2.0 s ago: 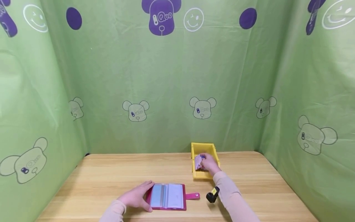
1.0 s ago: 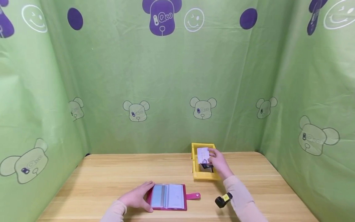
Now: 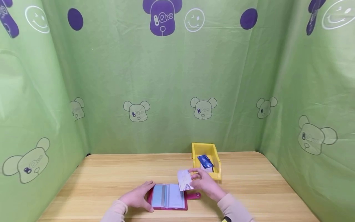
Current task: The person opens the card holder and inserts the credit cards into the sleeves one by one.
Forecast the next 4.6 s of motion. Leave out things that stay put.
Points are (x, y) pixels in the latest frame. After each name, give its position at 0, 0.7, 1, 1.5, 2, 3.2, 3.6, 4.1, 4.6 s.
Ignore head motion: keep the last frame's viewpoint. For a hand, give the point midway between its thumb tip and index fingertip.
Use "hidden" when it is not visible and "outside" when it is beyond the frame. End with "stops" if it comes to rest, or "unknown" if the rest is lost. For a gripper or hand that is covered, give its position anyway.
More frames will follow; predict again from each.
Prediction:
white patterned credit card: (185, 179) (175, 192) (173, 192) (170, 192) (166, 194) (161, 195) stops
right hand: (198, 177) (187, 187) (185, 187) (181, 189) (177, 190) (175, 192) (174, 192) (175, 192) (177, 190)

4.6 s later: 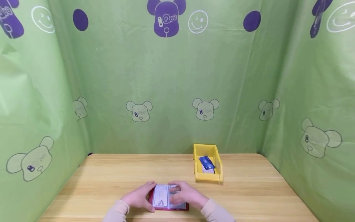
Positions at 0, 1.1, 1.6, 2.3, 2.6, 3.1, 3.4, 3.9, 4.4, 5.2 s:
blue credit card: (207, 163) (207, 163) (206, 163) (204, 164) (202, 164) (202, 164) (202, 165) (201, 162) (200, 161) (202, 159)
right hand: (178, 190) (208, 154) (210, 151) (210, 153) (210, 153) (212, 153) (212, 153) (212, 153) (210, 157) (214, 156)

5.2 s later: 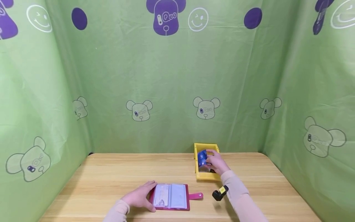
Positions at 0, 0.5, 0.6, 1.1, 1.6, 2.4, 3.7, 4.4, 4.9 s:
blue credit card: (202, 158) (204, 158) (204, 158) (201, 163) (192, 171) (179, 180) (163, 182) (165, 193) (165, 193)
right hand: (215, 155) (217, 156) (218, 157) (215, 161) (205, 168) (193, 176) (193, 188) (196, 194) (196, 194)

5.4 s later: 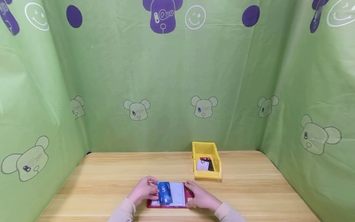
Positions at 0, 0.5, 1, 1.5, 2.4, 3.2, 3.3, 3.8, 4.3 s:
blue credit card: (165, 193) (168, 194) (174, 193) (176, 194) (175, 194) (173, 195) (172, 195) hidden hidden
left hand: (167, 186) (170, 187) (176, 187) (178, 187) (184, 186) (184, 188) (183, 187) (169, 187) (164, 189)

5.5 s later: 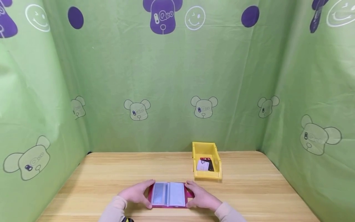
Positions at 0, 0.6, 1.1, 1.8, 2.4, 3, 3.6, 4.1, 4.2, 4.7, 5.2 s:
right hand: (194, 193) (195, 184) (206, 155) (211, 155) (211, 154) (211, 155) (211, 154) (210, 159) (210, 160) (211, 158) (215, 156)

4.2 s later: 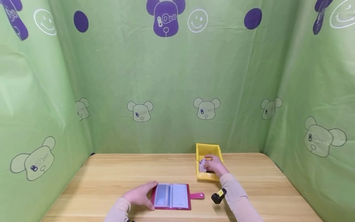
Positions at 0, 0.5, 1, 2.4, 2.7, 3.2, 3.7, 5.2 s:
white patterned credit card: (203, 165) (203, 163) (205, 161) (184, 186) (180, 191) (177, 192) (173, 193) (166, 194)
right hand: (213, 161) (214, 159) (218, 158) (196, 179) (191, 182) (188, 184) (185, 185) (182, 184)

